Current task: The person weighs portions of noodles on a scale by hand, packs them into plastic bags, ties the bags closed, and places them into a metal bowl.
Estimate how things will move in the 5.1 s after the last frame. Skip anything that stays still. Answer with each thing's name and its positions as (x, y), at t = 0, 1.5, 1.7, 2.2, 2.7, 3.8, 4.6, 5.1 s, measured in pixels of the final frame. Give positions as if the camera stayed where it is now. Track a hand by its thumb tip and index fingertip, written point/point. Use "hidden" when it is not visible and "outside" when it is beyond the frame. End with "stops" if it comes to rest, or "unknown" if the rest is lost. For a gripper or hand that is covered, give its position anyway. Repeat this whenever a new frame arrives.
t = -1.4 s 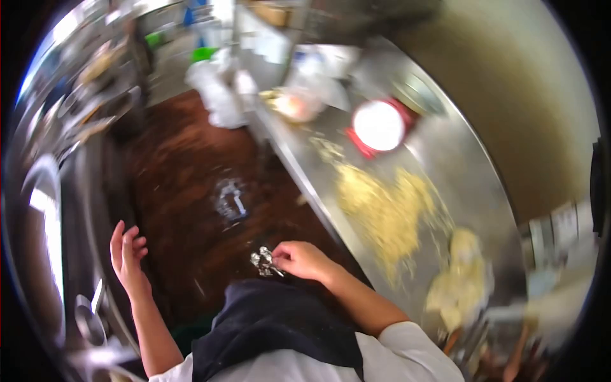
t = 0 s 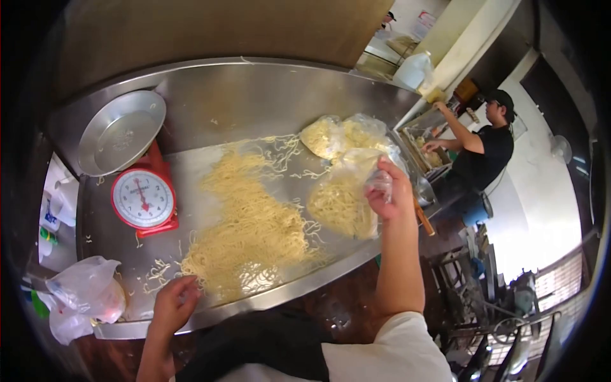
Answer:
clear plastic bag of noodles: (346, 199) (79, 154) (76, 161) (94, 148) (79, 143) (89, 150) (101, 132) (107, 139)
handful of noodle strands: hidden hidden hidden hidden hidden hidden (92, 60) (58, 39)
left hand: (197, 296)/(193, 279) (197, 323)/(187, 309) (202, 318)/(194, 303) (174, 292)/(168, 277) (124, 118)/(112, 107) (53, 132)/(51, 125) (85, 70)/(93, 70) unknown
right hand: (381, 163)/(383, 160) (110, 50)/(111, 47) (119, 43)/(125, 34) (139, 95)/(148, 77) (146, 86)/(150, 84) (105, 122)/(108, 119) (97, 51)/(102, 46) (102, 117)/(109, 119)

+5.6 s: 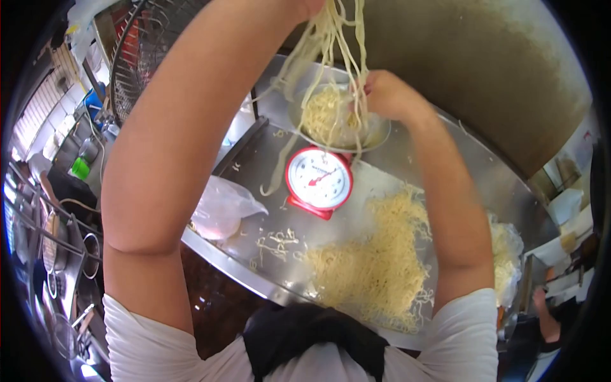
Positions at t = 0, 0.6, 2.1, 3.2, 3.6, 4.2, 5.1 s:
clear plastic bag of noodles: (332, 115) (338, 124) (336, 114) (331, 115) (347, 107) (330, 125) (332, 116)
handful of noodle strands: (331, 48) (335, 74) (360, 225) hidden hidden hidden hidden
left hand: outside outside (356, 216)/(366, 231) (343, 259)/(344, 254) (357, 125)/(337, 111) (314, 95)/(316, 94) (316, 78)/(319, 86)
right hand: (352, 106)/(352, 95) (356, 120)/(354, 120) (373, 133)/(385, 143) (363, 96)/(374, 97) (374, 130)/(387, 138) (331, 94)/(332, 101) (350, 72)/(348, 77)

